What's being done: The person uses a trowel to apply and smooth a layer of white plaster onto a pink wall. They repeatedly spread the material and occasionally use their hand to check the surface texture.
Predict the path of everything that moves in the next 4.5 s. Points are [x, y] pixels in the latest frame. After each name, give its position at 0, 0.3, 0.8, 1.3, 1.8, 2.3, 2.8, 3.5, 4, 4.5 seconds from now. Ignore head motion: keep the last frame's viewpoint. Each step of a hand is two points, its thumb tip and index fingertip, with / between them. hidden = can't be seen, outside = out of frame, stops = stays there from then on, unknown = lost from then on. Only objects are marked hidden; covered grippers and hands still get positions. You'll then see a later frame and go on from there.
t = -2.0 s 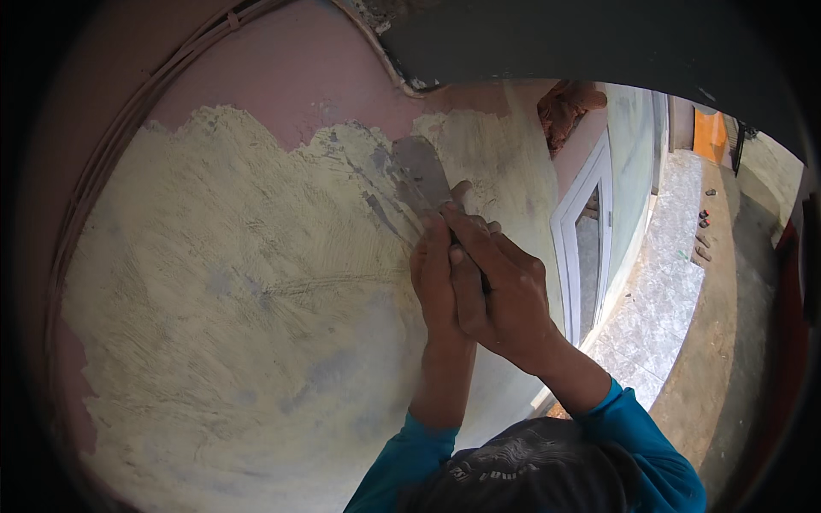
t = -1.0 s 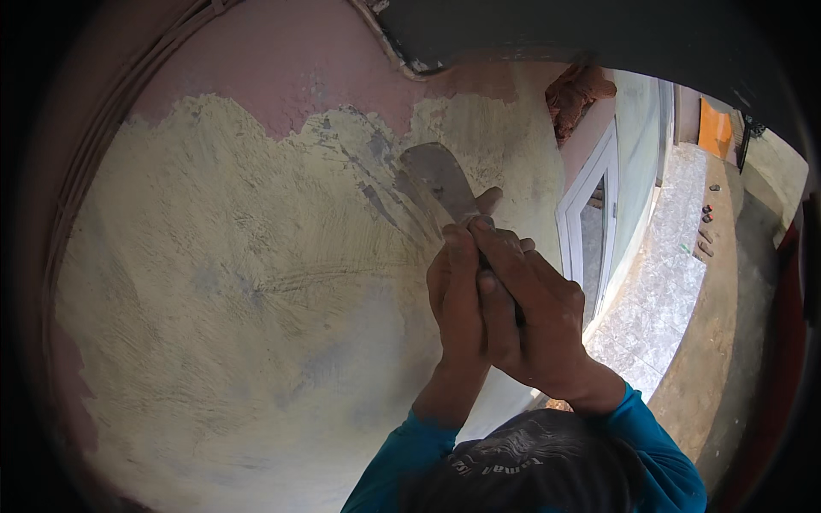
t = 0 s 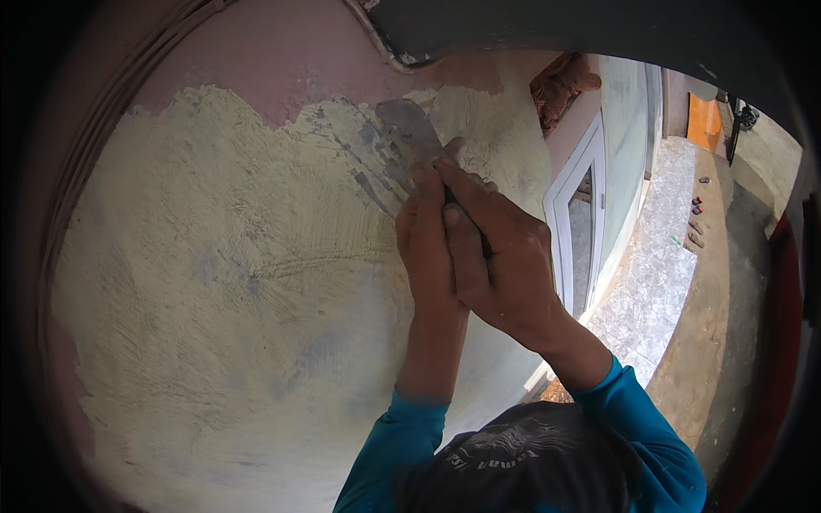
metal putty knife with dark handle: [428, 151] [465, 166] [468, 131] [505, 130] [521, 136] [528, 123] [530, 110] [524, 115] [523, 127] [520, 113]
left hand: [433, 191]/[461, 160] [457, 188]/[489, 174] [467, 158]/[501, 147] [502, 131]/[532, 158] [515, 129]/[546, 152] [516, 121]/[548, 139] [521, 118]/[554, 135] [517, 116]/[548, 133] stops
right hand: [464, 230]/[448, 181] [487, 225]/[476, 186] [496, 197]/[484, 157] [526, 167]/[519, 136] [544, 160]/[536, 132] [546, 153]/[538, 135] [545, 150]/[537, 134] [546, 144]/[537, 127] [542, 149]/[536, 127] [540, 154]/[533, 132]

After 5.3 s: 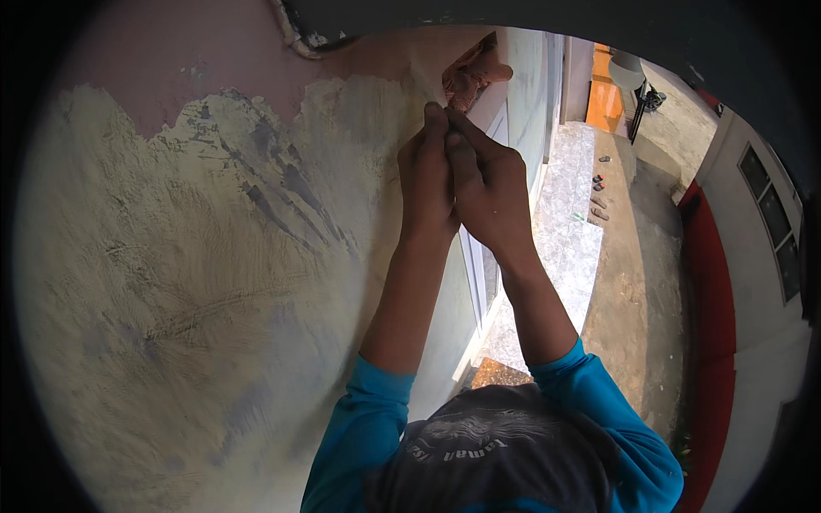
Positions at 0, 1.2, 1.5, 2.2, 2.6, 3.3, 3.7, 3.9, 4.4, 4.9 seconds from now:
metal putty knife with dark handle: [439, 101] [431, 127] [441, 107] [440, 107] [446, 92] [442, 108] [445, 96] [445, 96] [446, 106] [454, 89]
left hand: [428, 116]/[466, 137] [430, 130]/[464, 144] [434, 115]/[466, 133] [429, 107]/[466, 134] [442, 104]/[476, 119] [436, 104]/[471, 129] [435, 100]/[470, 134] [437, 95]/[475, 126] [437, 100]/[473, 128] [450, 96]/[487, 127]
right hand: [460, 153]/[451, 124] [462, 160]/[449, 136] [466, 153]/[453, 129] [462, 140]/[451, 117] [468, 140]/[456, 118] [472, 144]/[458, 121] [469, 138]/[458, 110] [474, 134]/[460, 108] [472, 136]/[466, 112] [480, 137]/[464, 114]

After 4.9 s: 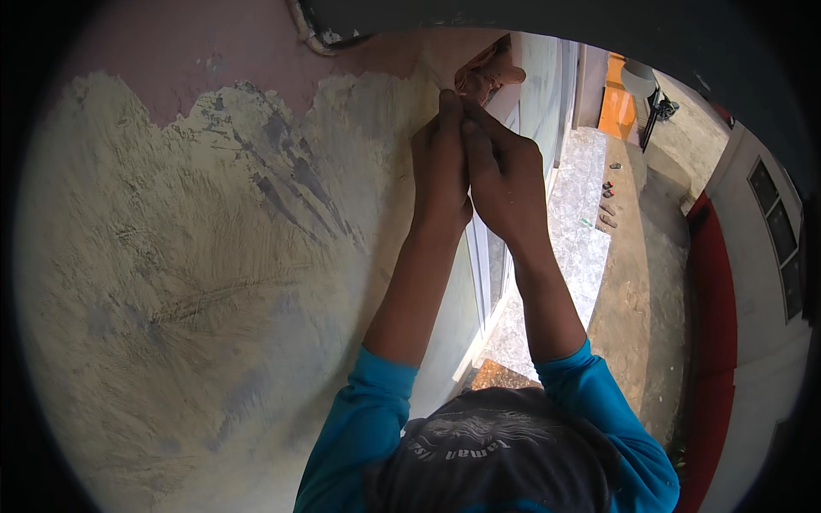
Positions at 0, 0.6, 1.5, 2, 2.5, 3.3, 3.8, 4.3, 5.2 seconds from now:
metal putty knife with dark handle: [449, 88] [457, 91] [447, 110] [441, 96] [441, 92] [439, 89] [434, 105] stops
left hand: [445, 95]/[481, 125] [449, 93]/[487, 120] [443, 110]/[475, 140] [434, 104]/[467, 137] [435, 104]/[466, 138] [425, 93]/[457, 129] [422, 102]/[457, 135] [421, 106]/[453, 135] [417, 101]/[455, 134]
right hand: [471, 134]/[460, 113] [485, 126]/[469, 105] [473, 144]/[463, 115] [456, 144]/[447, 119] [460, 141]/[451, 114] [457, 127]/[447, 107] [453, 140]/[445, 120] [450, 147]/[443, 121] [453, 139]/[444, 114]

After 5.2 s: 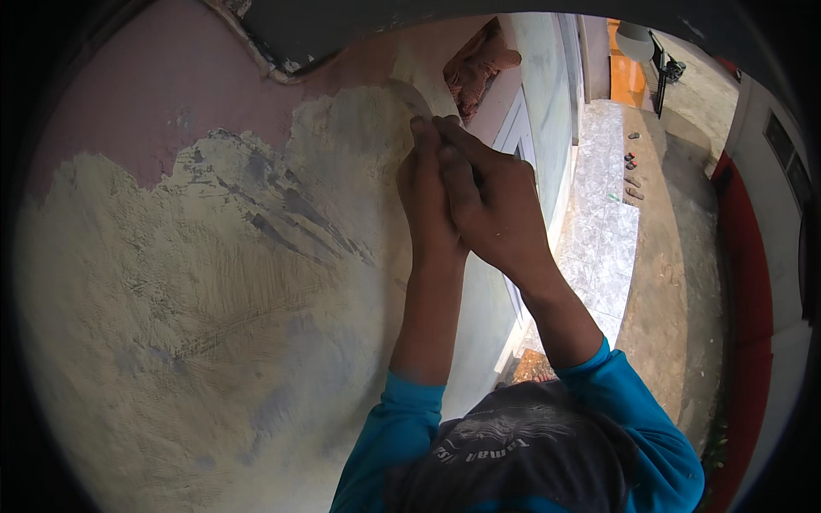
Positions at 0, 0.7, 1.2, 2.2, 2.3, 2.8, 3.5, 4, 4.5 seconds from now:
metal putty knife with dark handle: [425, 114] [433, 96] [425, 85] [512, 303] [518, 327] [524, 327] [527, 262] [473, 219] [468, 221]
left hand: [406, 108]/[454, 136] [413, 102]/[460, 129] [416, 98]/[462, 124] [514, 298]/[526, 311] [520, 322]/[531, 335] [527, 325]/[535, 339] [521, 246]/[537, 262] [461, 210]/[487, 224] [452, 212]/[484, 230]
right hand: [450, 143]/[439, 117] [456, 137]/[445, 115] [452, 130]/[442, 104] [522, 311]/[518, 302] [526, 338]/[523, 328] [529, 344]/[530, 328] [533, 289]/[534, 258] [478, 257]/[487, 218] [473, 255]/[477, 214]

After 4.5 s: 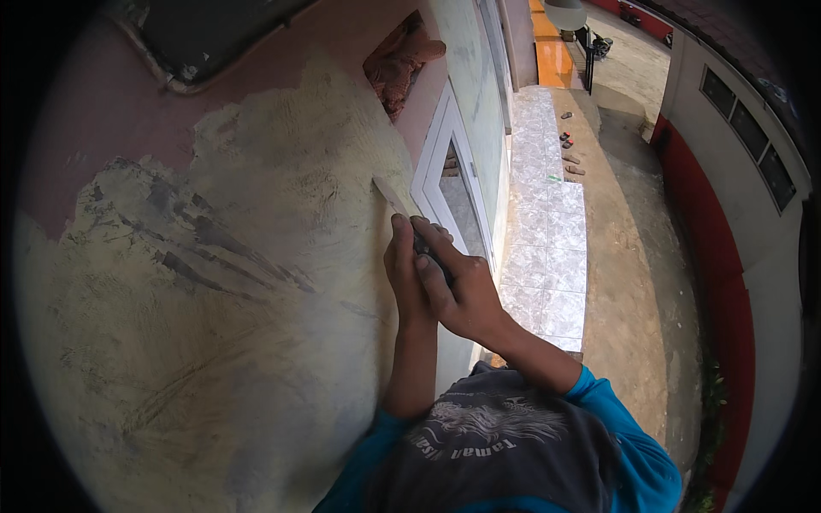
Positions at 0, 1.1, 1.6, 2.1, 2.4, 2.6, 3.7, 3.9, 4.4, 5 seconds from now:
metal putty knife with dark handle: [410, 224] [427, 181] [417, 174] [393, 116] [371, 119] [345, 101] [369, 118] [370, 145] [354, 129] [337, 106]
left hand: [391, 218]/[430, 231] [415, 173]/[443, 187] [404, 167]/[434, 186] [389, 120]/[420, 138] [357, 121]/[395, 123] [329, 124]/[381, 126] [334, 108]/[392, 131] [320, 120]/[391, 145] [310, 117]/[375, 148] [325, 105]/[391, 128]
right hand: [422, 260]/[419, 215] [447, 201]/[439, 178] [440, 200]/[430, 163] [417, 166]/[403, 131] [400, 163]/[384, 114] [386, 173]/[371, 113] [398, 154]/[384, 116] [398, 183]/[365, 116] [372, 164]/[359, 115] [378, 150]/[370, 107]

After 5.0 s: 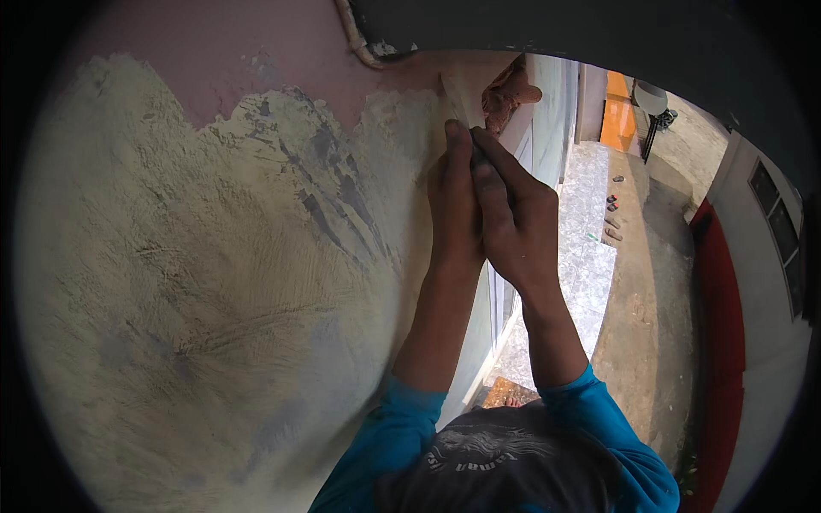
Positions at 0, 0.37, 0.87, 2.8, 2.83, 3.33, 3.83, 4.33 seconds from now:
metal putty knife with dark handle: [467, 131] [498, 144] [491, 141] [469, 130] [476, 134] [468, 131] [478, 145] [466, 131]
left hand: [459, 127]/[501, 163] [472, 137]/[508, 173] [469, 120]/[507, 165] [465, 124]/[509, 165] [468, 127]/[510, 171] [448, 135]/[499, 172] [452, 143]/[508, 164] [448, 127]/[495, 160]
right hand: [496, 180]/[490, 141] [514, 188]/[501, 151] [512, 175]/[501, 139] [503, 200]/[487, 159] [509, 198]/[493, 154] [501, 200]/[484, 158] [506, 204]/[492, 160] [492, 184]/[482, 141]

